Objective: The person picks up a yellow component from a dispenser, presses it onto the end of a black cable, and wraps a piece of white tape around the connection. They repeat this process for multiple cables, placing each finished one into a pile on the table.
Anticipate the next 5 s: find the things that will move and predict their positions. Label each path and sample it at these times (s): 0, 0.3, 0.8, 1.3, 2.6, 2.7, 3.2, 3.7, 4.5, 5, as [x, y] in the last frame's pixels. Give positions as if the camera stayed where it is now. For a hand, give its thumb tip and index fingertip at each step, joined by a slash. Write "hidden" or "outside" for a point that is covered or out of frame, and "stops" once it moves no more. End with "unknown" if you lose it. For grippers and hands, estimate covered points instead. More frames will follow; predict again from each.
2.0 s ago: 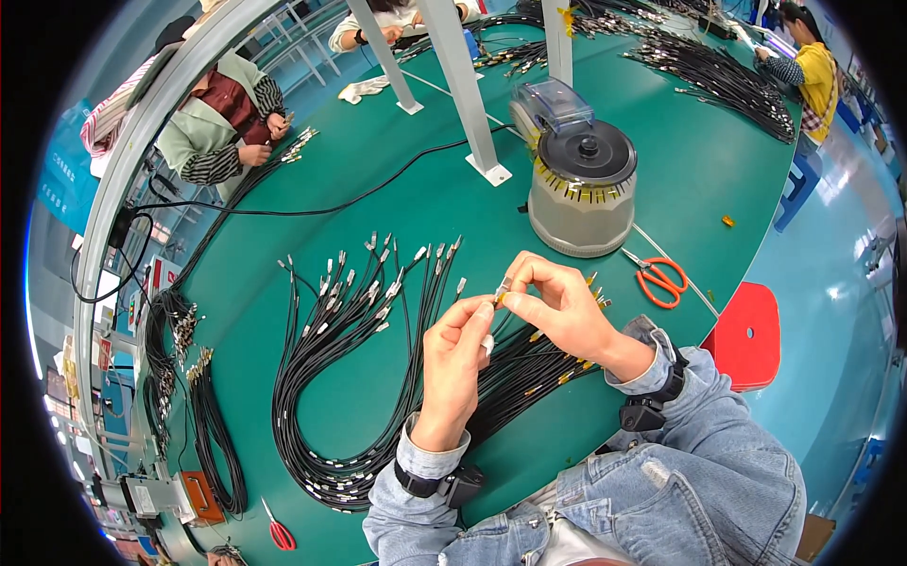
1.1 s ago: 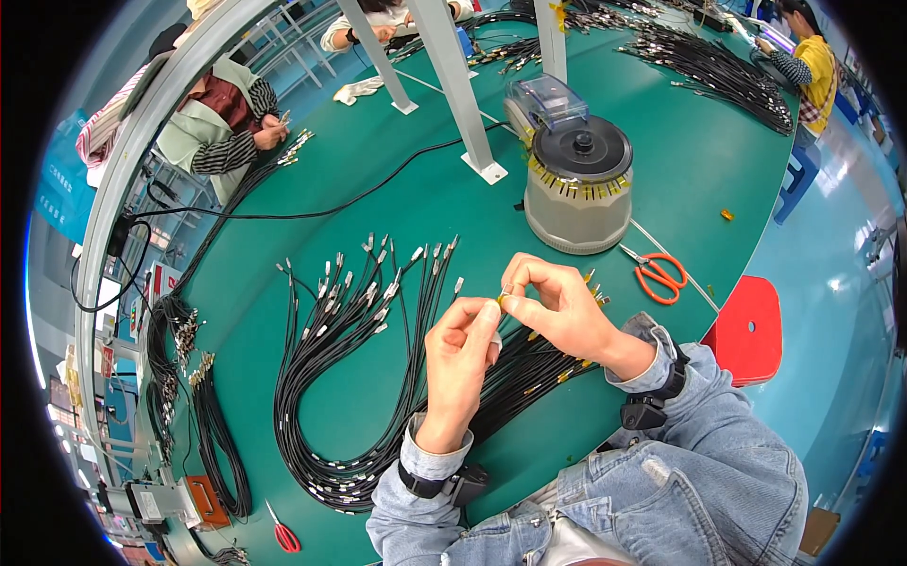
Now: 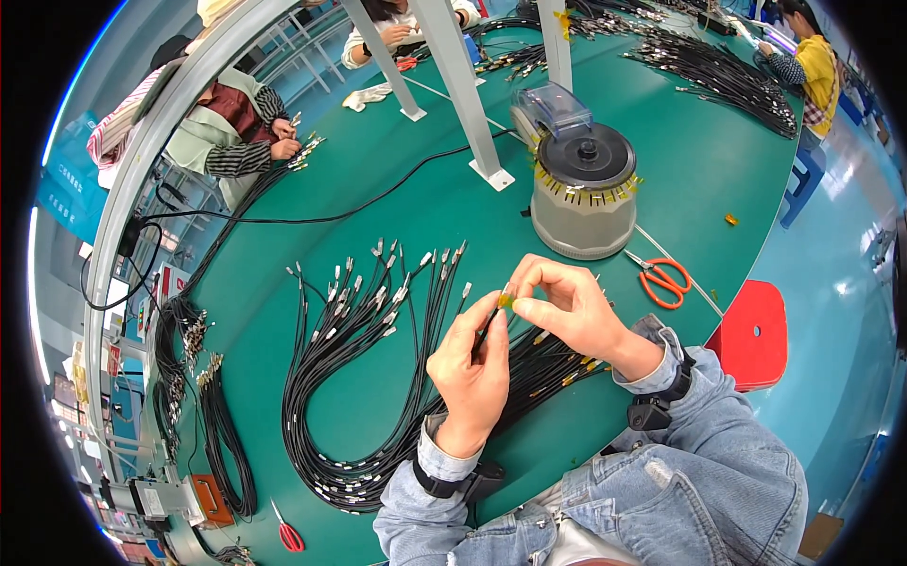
black cable with metal plug: [483, 330] [478, 324] [491, 321] [494, 323] [493, 345] [495, 348] [510, 328] [510, 321] [517, 325] [517, 325]
black cable with metal plug: [461, 306] [461, 306] [461, 306] [461, 306] [461, 306] [461, 306] [461, 306] [461, 306] [461, 306] [443, 331]
yellow tape strip: [505, 300] [498, 298] [501, 301] [501, 299] [498, 300] [502, 302] [518, 307] [526, 299] [536, 284] hidden
yellow tape strip: hidden hidden hidden hidden hidden hidden hidden hidden [604, 150] [494, 304]
left hand: [502, 317]/[488, 291] [493, 312]/[482, 291] [494, 315]/[495, 303] [494, 313]/[498, 317] [483, 307]/[510, 321] [486, 308]/[513, 325] [509, 317]/[525, 337] [517, 338]/[509, 315] [445, 330]/[430, 321] [468, 307]/[468, 303]
right hand: [521, 310]/[527, 309] [518, 307]/[522, 305] [513, 308]/[516, 309] [513, 310]/[515, 307] [508, 299]/[495, 299] [508, 305]/[496, 303] [532, 298]/[521, 299] [638, 119]/[644, 125] [621, 141]/[605, 144] [503, 311]/[498, 302]

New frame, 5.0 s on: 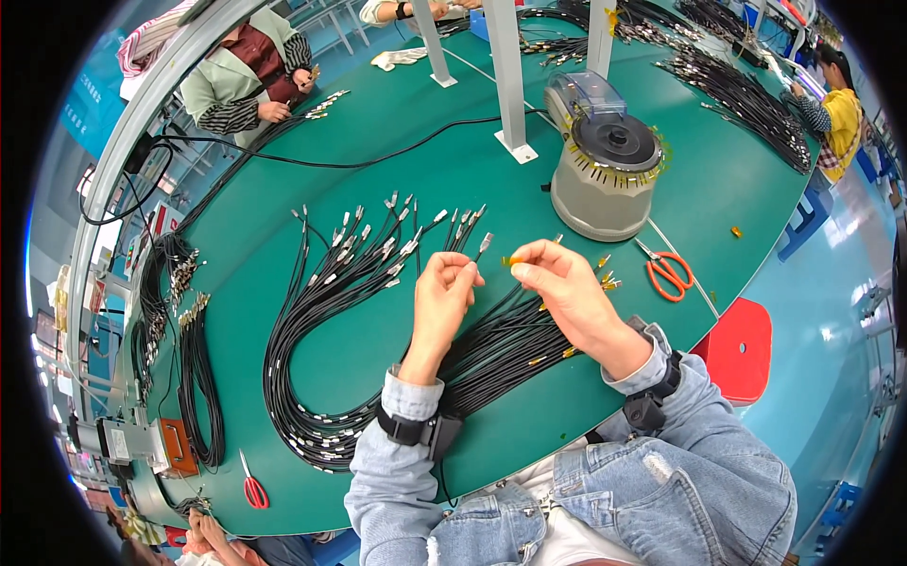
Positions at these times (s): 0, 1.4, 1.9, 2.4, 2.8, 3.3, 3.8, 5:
black cable with metal plug: [471, 269] [489, 283] [491, 293] [477, 292] [483, 293] [483, 292] [485, 293] [493, 287]
yellow tape strip: [510, 262] [492, 277] [492, 284] stops
left hand: [476, 267]/[476, 264] [487, 287]/[494, 285] [475, 278]/[490, 294] [460, 274]/[476, 288] [467, 277]/[481, 291] [467, 278]/[483, 290] [469, 280]/[484, 288] [478, 290]/[488, 298]
right hand: [519, 270]/[514, 261] [501, 281]/[502, 278] [496, 289]/[501, 289] [500, 288]/[500, 284] [501, 293]/[502, 295] [499, 298]/[501, 297] [504, 287]/[503, 291] [501, 295]/[498, 294]

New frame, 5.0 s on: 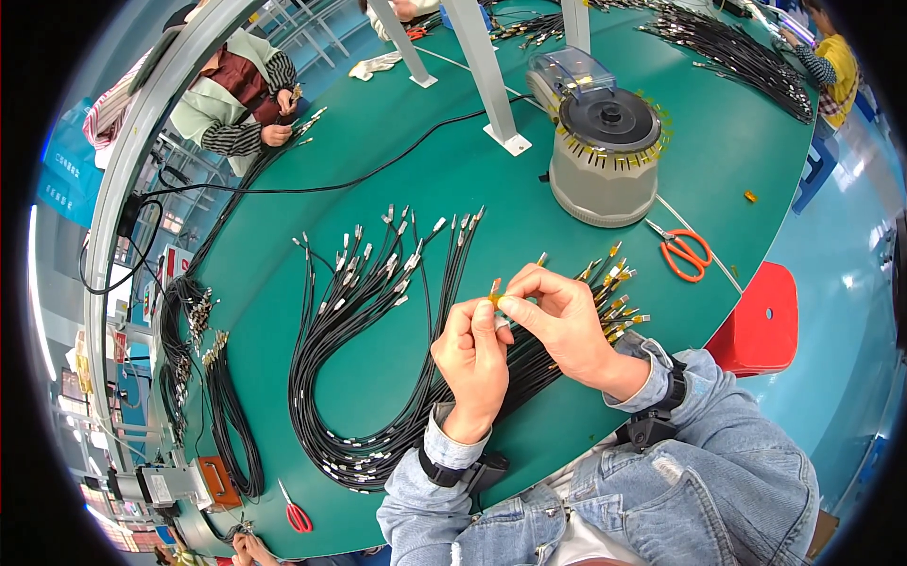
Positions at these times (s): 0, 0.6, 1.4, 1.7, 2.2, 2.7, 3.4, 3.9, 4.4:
black cable with metal plug: [489, 314] [490, 316] [491, 327] [500, 319] [551, 325] hidden hidden hidden hidden
yellow tape strip: [493, 299] [495, 301] [498, 304] [509, 294] [570, 318] hidden hidden hidden hidden
yellow tape strip: hidden hidden hidden hidden hidden [636, 92] [558, 239] [500, 296] [505, 292]
left hand: [484, 304]/[497, 309] [485, 304]/[502, 316] [491, 303]/[509, 335] [501, 304]/[517, 322] [560, 344]/[552, 319] [472, 303]/[455, 287] [503, 292]/[493, 279] [485, 298]/[488, 290] [488, 296]/[492, 291]
right hand: [508, 307]/[505, 305] [506, 311]/[508, 306] [510, 303]/[508, 300] [524, 291]/[514, 286] [645, 76]/[642, 75] [636, 83]/[629, 72] [566, 229]/[549, 199] [511, 300]/[505, 265] unknown

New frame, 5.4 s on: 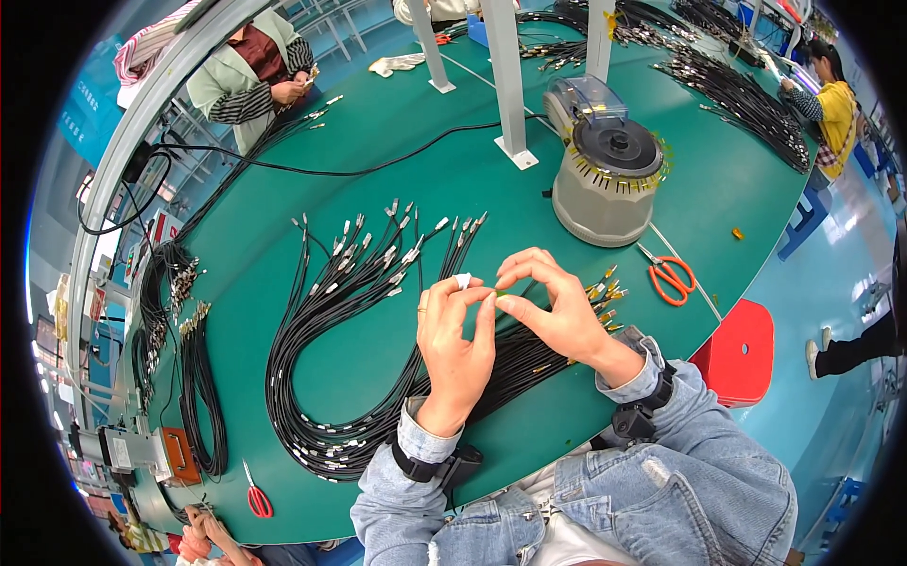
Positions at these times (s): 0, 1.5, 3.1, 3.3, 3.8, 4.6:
black cable with metal plug: hidden [409, 247] [493, 305] stops
yellow tape strip: [495, 293] [514, 266] [517, 288] stops
left hand: [491, 300]/[485, 294] [417, 278]/[411, 272] [511, 296]/[507, 284] [512, 299]/[508, 287] [514, 298]/[508, 286] [511, 298]/[501, 276]
right hand: [503, 306]/[505, 289] [517, 272]/[514, 275] [524, 294]/[525, 293] [524, 295]/[526, 294] unknown

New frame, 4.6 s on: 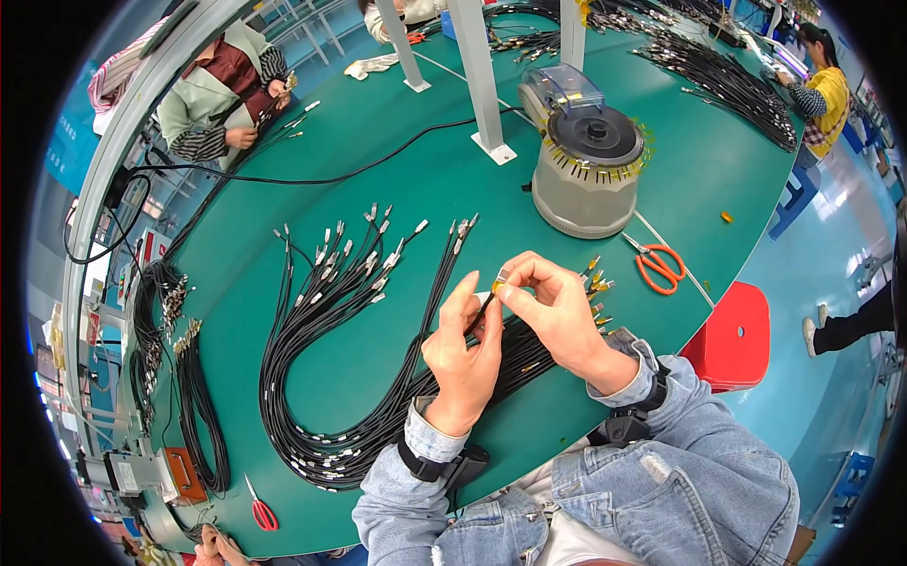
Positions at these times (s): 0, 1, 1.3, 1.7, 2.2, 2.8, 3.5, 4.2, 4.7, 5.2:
black cable with metal plug: [479, 313] [467, 312] [468, 317] [469, 315] [475, 313] [477, 309] [479, 307] [484, 321] [509, 305] [511, 321]
yellow tape strip: [496, 287] [486, 284] [488, 285] [487, 283] [488, 287] [489, 285] [491, 282] [494, 299] [516, 278] [535, 298]
left hand: [491, 301]/[479, 279] [480, 297]/[471, 275] [480, 297]/[472, 276] [479, 295]/[477, 293] [481, 298]/[484, 302] [477, 297]/[491, 303] [478, 293]/[489, 298] [483, 301]/[499, 327] [500, 339]/[492, 316] [480, 381]/[482, 345]
right hand: [503, 295]/[506, 295] [502, 287]/[496, 273] [504, 291]/[497, 286] [502, 289]/[500, 290] [501, 294]/[500, 295] [501, 291]/[499, 295] [500, 290]/[500, 294] [496, 302]/[497, 304] [514, 272]/[506, 281] [611, 217]/[586, 246]

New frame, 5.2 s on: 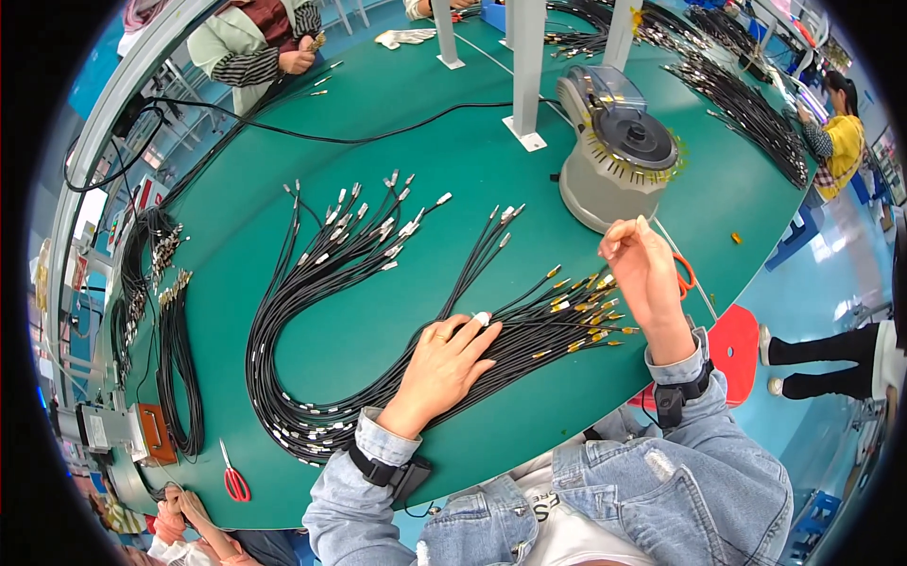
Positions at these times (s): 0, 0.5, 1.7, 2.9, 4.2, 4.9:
black cable with metal plug: hidden hidden [506, 271] [504, 284] [427, 241] [427, 264]
black cable with metal plug: [480, 270] [480, 270] [480, 270] [480, 270] [480, 270] [505, 281]
yellow tape strip: hidden hidden [683, 130] [561, 231] [607, 204] [560, 228]
left hand: [486, 365]/[494, 327] [484, 345]/[493, 313] [477, 243]/[467, 241] [518, 287]/[518, 270] [436, 280]/[426, 257] [517, 274]/[513, 258]
right hand: [644, 217]/[616, 241] [704, 180]/[690, 186] [694, 128]/[683, 133] [583, 229]/[561, 232] [633, 206]/[611, 208] [578, 230]/[561, 233]

